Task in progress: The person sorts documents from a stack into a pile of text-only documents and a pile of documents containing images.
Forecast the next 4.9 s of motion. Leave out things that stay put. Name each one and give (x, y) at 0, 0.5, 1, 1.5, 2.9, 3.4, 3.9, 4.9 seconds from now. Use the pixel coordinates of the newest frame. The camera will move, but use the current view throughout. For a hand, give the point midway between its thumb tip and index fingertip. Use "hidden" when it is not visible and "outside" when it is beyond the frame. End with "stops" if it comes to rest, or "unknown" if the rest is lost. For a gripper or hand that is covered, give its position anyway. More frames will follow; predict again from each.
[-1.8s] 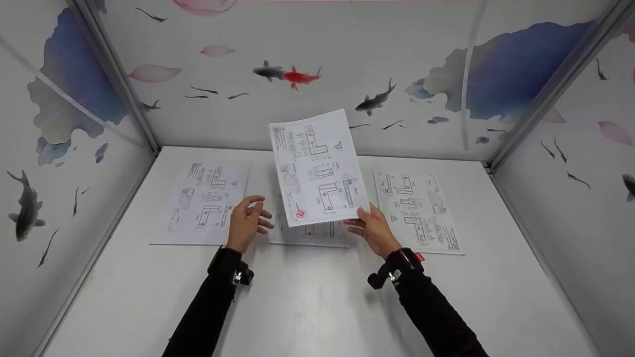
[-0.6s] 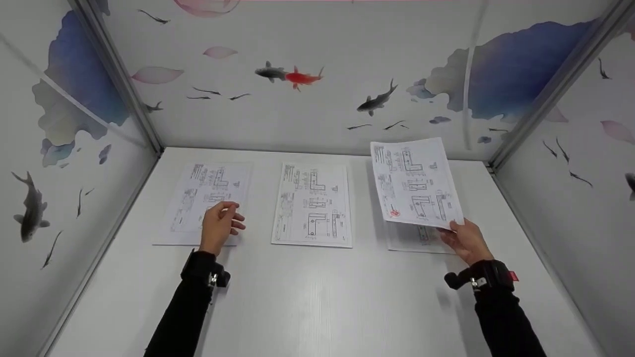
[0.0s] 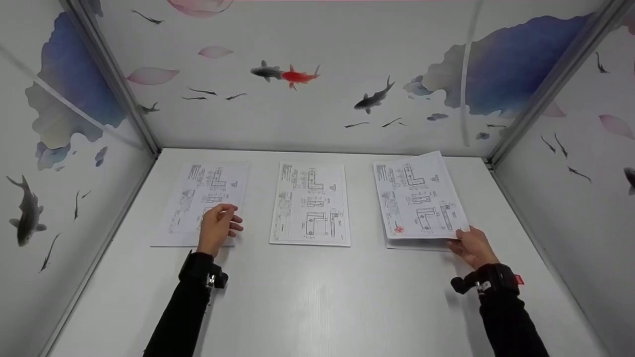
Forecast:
left hand: (242, 209) (243, 211) (241, 212) (243, 211) (236, 214) (228, 217) (238, 229) (233, 232)
right hand: (459, 229) (462, 235) (461, 236) (463, 235) (468, 238) (469, 235) (432, 214) (296, 232)

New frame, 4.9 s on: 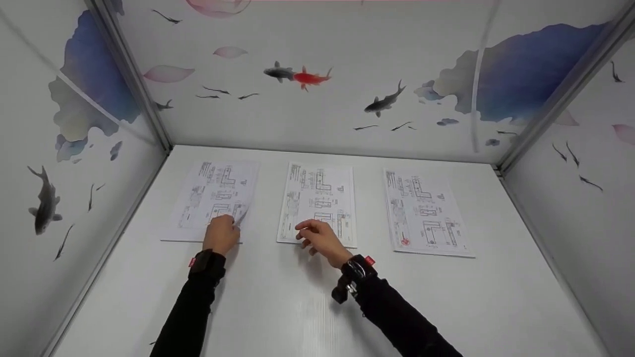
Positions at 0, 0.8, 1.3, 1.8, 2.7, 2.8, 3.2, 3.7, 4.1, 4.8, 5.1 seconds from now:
unstamped drawing sheet: (212, 199) (223, 206) (222, 205) (222, 209) (227, 208) (226, 208) (228, 208) (234, 188) (267, 186) (293, 187) (298, 184)
left hand: (241, 230) (245, 213) (254, 228) (262, 231) (209, 229) (208, 229) (205, 218) (210, 202) (238, 201) (259, 203) (265, 200)
right hand: (303, 232) (265, 227) (263, 227) (262, 224) (267, 231) (264, 229) (263, 228) (271, 221) (289, 206) (317, 202) (323, 204)

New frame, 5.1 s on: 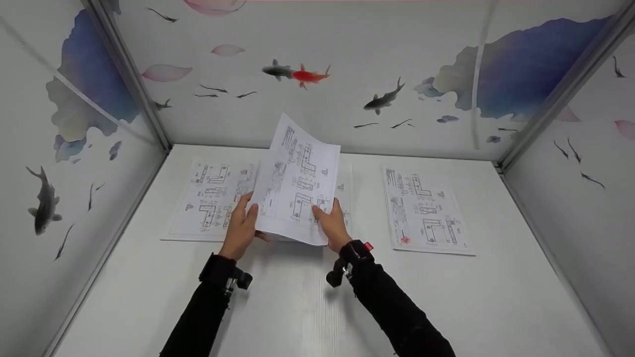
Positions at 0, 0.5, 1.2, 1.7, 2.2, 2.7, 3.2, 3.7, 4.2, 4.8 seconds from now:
unstamped drawing sheet: (297, 182) (306, 189) (316, 191) (319, 200) stops
left hand: (264, 199) (278, 204) (287, 204) (291, 211) (288, 218) (289, 221) (296, 232) (296, 235) (296, 236) (252, 215)
right hand: (323, 202) (334, 196) (350, 206) (355, 212) (355, 213) (356, 216) (354, 214) stops

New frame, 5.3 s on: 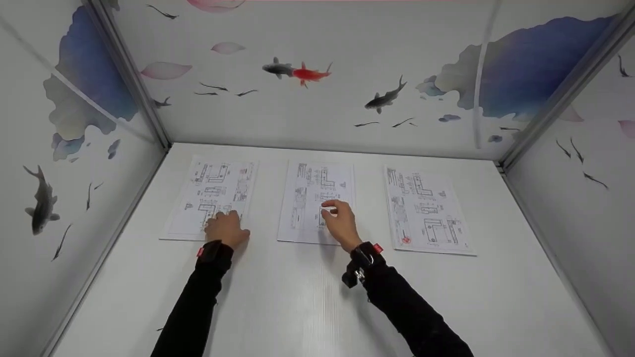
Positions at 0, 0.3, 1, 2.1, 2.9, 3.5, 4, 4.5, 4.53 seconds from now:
drawing sheet with faint red stamp: (211, 196) (211, 196) (212, 196) (213, 197) (213, 199) (224, 210) stops
left hand: (245, 228) (246, 225) (245, 226) (246, 214) (226, 218) (206, 222) (200, 229) stops
right hand: (327, 208) (313, 215) (305, 219) (299, 227) (262, 240) (260, 237) (251, 247) stops

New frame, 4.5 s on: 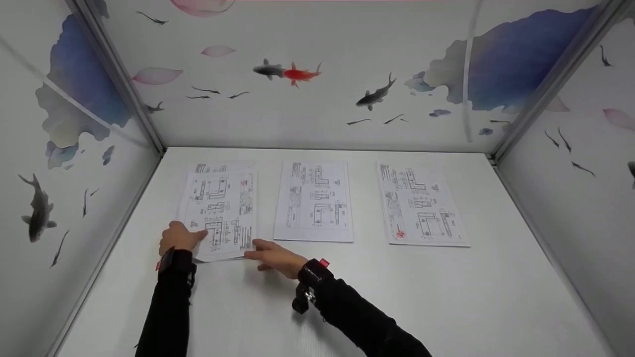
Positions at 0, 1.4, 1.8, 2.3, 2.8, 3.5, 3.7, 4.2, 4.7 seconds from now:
drawing sheet with faint red stamp: (218, 212) (278, 187) (288, 190) (293, 183) (294, 182) (291, 171) (294, 171) (323, 166) (358, 168)
left hand: (201, 233) (247, 197) (259, 203) (270, 196) (271, 203) (272, 198) (277, 203) (279, 208) (263, 206)
right hand: (252, 247) (310, 196) (321, 194) (328, 195) (332, 192) (329, 201) (337, 200) (363, 196) (396, 200)

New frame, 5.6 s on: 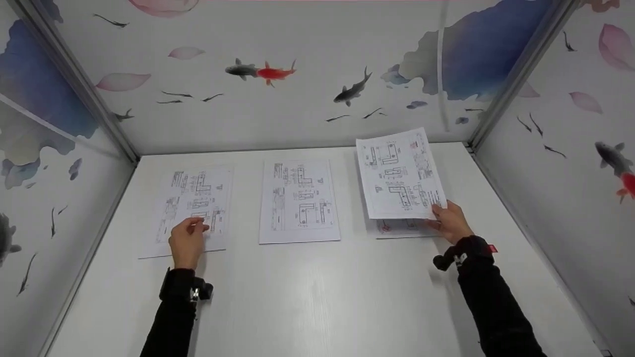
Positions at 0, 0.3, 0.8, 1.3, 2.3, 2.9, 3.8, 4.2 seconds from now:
drawing sheet with faint red stamp: (400, 175) (408, 182) (407, 188) (404, 195) stops
left hand: (209, 221) (216, 223) (220, 226) (215, 223) (177, 237) stops
right hand: (434, 202) (445, 206) (443, 211) (443, 211) (411, 212) (348, 222) (318, 234) (311, 237)

